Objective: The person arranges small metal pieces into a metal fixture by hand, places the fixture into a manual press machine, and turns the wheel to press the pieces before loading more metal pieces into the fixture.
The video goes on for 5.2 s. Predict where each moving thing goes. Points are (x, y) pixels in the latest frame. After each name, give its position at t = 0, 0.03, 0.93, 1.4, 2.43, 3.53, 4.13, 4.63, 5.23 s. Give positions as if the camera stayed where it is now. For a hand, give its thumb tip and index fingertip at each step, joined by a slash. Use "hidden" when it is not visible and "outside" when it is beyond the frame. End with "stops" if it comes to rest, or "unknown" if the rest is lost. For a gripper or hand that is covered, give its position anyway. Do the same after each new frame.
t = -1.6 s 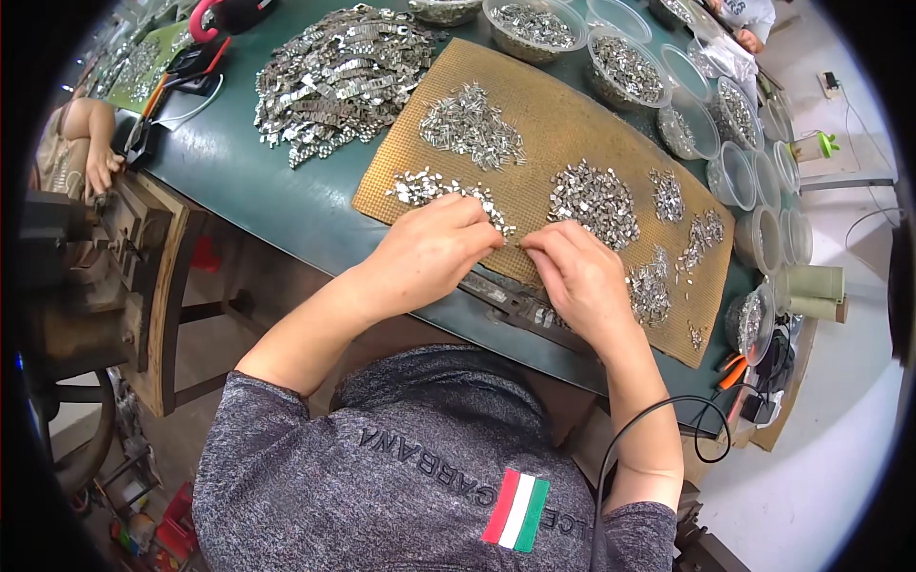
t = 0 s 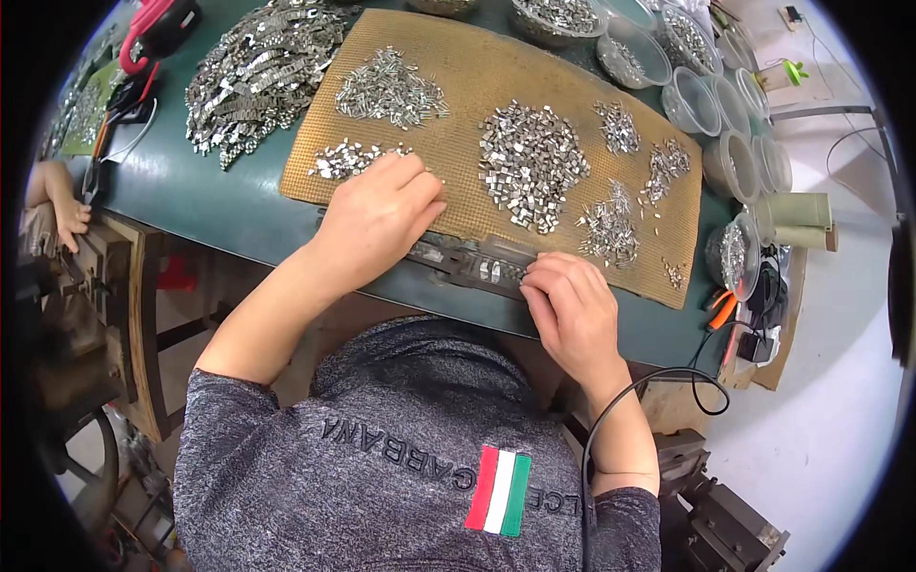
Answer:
left hand: (434, 210)/(430, 200) (435, 210)/(430, 201) (438, 215)/(440, 205) (502, 281)/(505, 269) (487, 273)/(495, 262) (506, 278)/(512, 272) (430, 217)/(424, 207) (419, 219)/(424, 207) (422, 218)/(423, 206)
right hand: (525, 291)/(531, 281) (523, 290)/(529, 281) (528, 286)/(537, 274) (532, 280)/(539, 269) (549, 281)/(554, 272) (546, 278)/(554, 268) (475, 204)/(473, 196) (467, 207)/(466, 199) (472, 209)/(476, 202)

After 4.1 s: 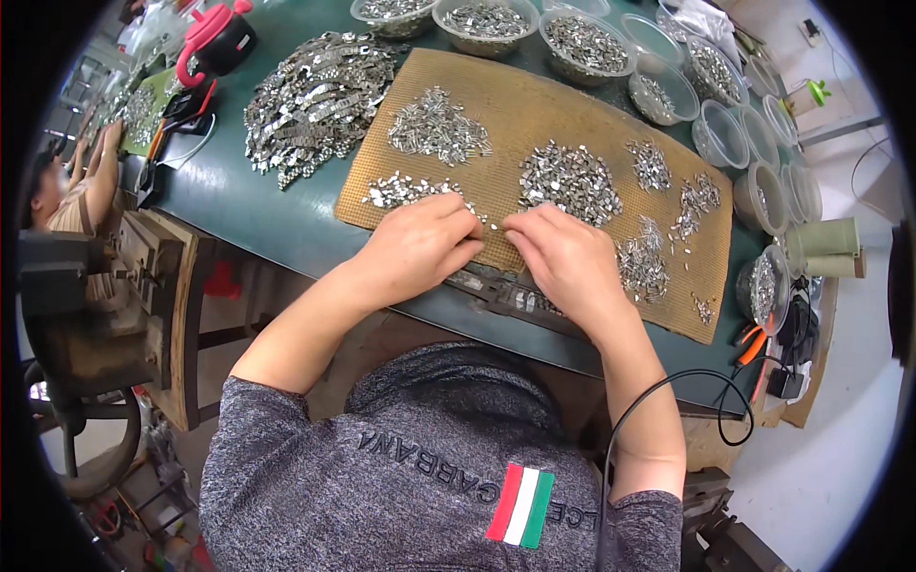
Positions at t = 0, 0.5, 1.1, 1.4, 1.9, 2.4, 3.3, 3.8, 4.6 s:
left hand: (473, 245)/(467, 235) (463, 246)/(467, 236) (465, 246)/(466, 235) (466, 240)/(464, 232) (472, 238)/(471, 229) (532, 310)/(537, 298) (538, 305)/(549, 284) (571, 283)/(571, 273) (528, 259)/(537, 248)
right hand: (513, 234)/(511, 227) (507, 238)/(506, 230) (511, 239)/(514, 233) (549, 265)/(550, 263) (558, 314)/(563, 305) (558, 316)/(562, 303) (604, 300)/(596, 282) (591, 279)/(600, 275) (609, 317)/(617, 308)

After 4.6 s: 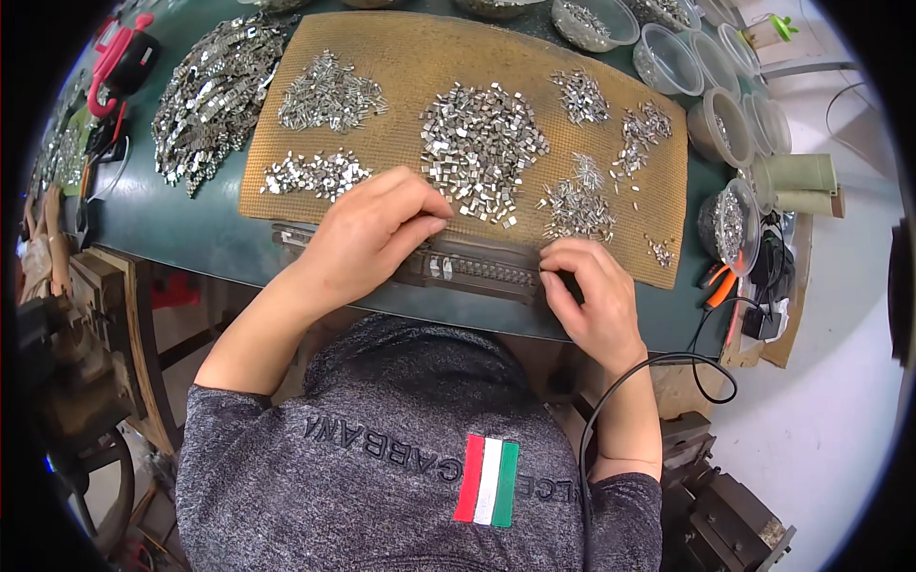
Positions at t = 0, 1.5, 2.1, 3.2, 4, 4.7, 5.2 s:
left hand: (434, 225)/(441, 210) (490, 237)/(500, 222) (488, 226)/(489, 219) (487, 228)/(487, 217) (490, 223)/(489, 212) (452, 217)/(462, 196) (500, 282)/(505, 274)
right hand: (544, 275)/(551, 265) (522, 227)/(528, 222) (529, 277)/(531, 270) (515, 236)/(519, 226) (518, 250)/(525, 243) (501, 228)/(512, 216) (522, 229)/(530, 225)

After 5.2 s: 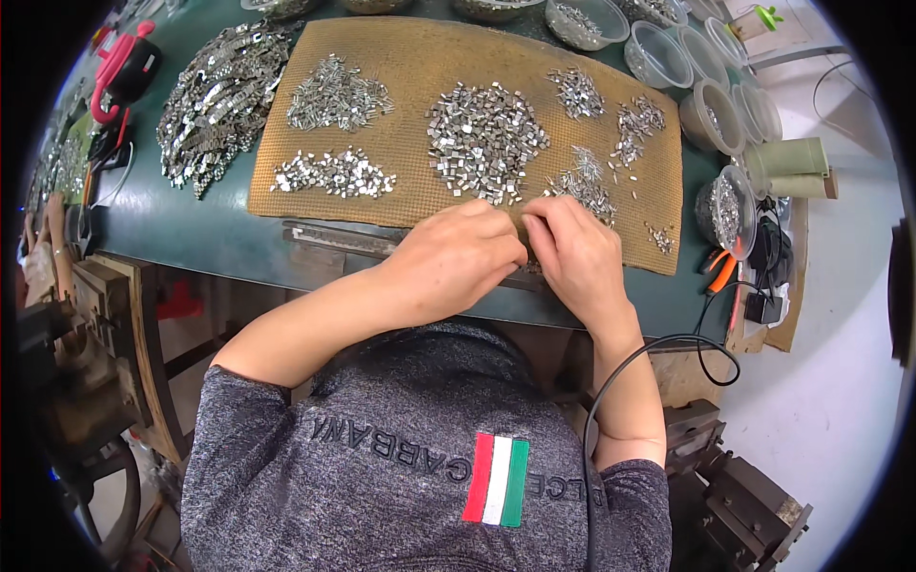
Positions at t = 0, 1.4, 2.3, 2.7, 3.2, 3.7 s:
left hand: (509, 270)/(514, 262) (499, 206)/(495, 195) (489, 266)/(491, 256) (460, 233)/(469, 221) (467, 214)/(467, 200) (455, 208)/(446, 196)
right hand: (528, 219)/(536, 215) (517, 245)/(522, 234) (504, 203)/(514, 201) (503, 251)/(508, 241) (521, 217)/(526, 205) (501, 231)/(510, 223)

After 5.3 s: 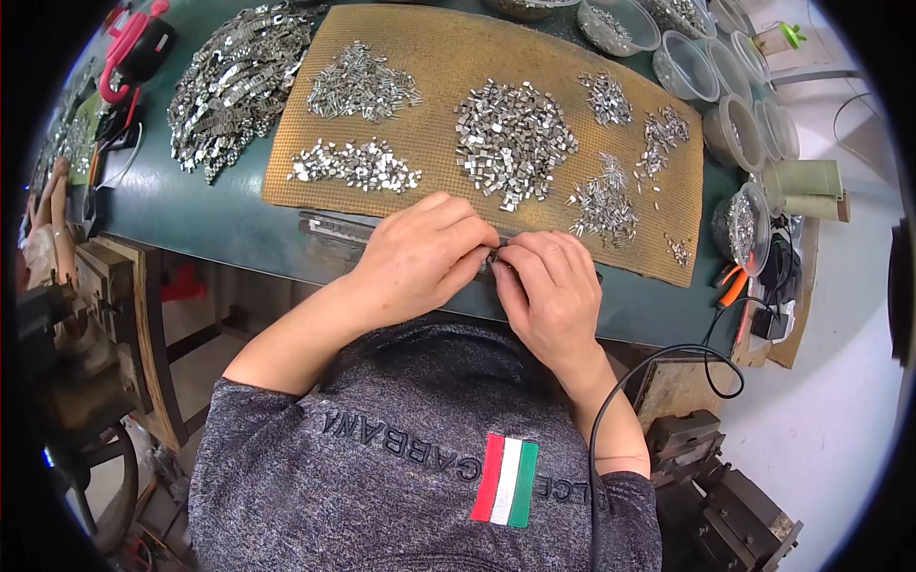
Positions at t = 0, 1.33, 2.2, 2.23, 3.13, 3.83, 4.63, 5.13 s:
hinged metal fixture: (487, 266) (487, 266) (464, 254) (466, 253) (511, 266) (505, 284) stops
left hand: (477, 252)/(485, 240) (485, 262)/(487, 243) (335, 260)/(322, 229) (335, 268)/(321, 237) (476, 268)/(491, 225) (464, 288)/(472, 255) (461, 277)/(465, 250) (395, 120)/(395, 104)
right hand: (503, 264)/(508, 250) (555, 281)/(566, 264) (588, 280)/(594, 264) (595, 280)/(599, 264) (582, 303)/(595, 286) (564, 326)/(567, 278) (602, 118)/(609, 121) (619, 142)/(618, 137)

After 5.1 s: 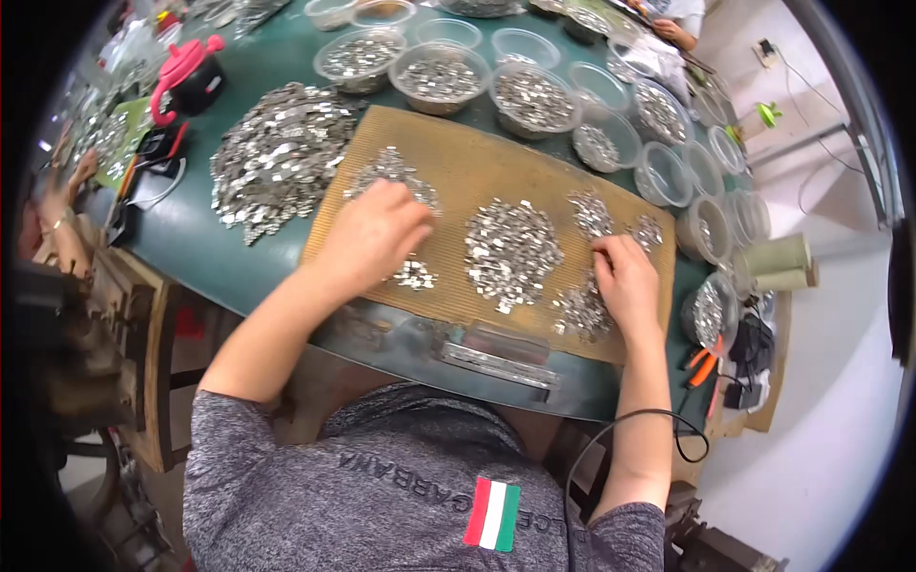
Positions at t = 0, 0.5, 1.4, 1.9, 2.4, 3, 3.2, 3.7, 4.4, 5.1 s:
left hand: (423, 231)/(424, 218) (431, 225)/(429, 216) (431, 219)/(428, 212) (431, 220)/(428, 214) (433, 231)/(426, 220) (447, 289)/(446, 275) (455, 299)/(455, 290) (457, 309)/(451, 298) (460, 319)/(466, 303) (467, 330)/(473, 322)
right hand: (599, 254)/(598, 250) (591, 253)/(597, 252) (550, 385)/(556, 378) (549, 382)/(552, 375) (550, 382)/(553, 374) (583, 355)/(589, 343) (583, 343)/(588, 341) (582, 347)/(587, 346) (542, 379)/(547, 374) (612, 339)/(614, 327)

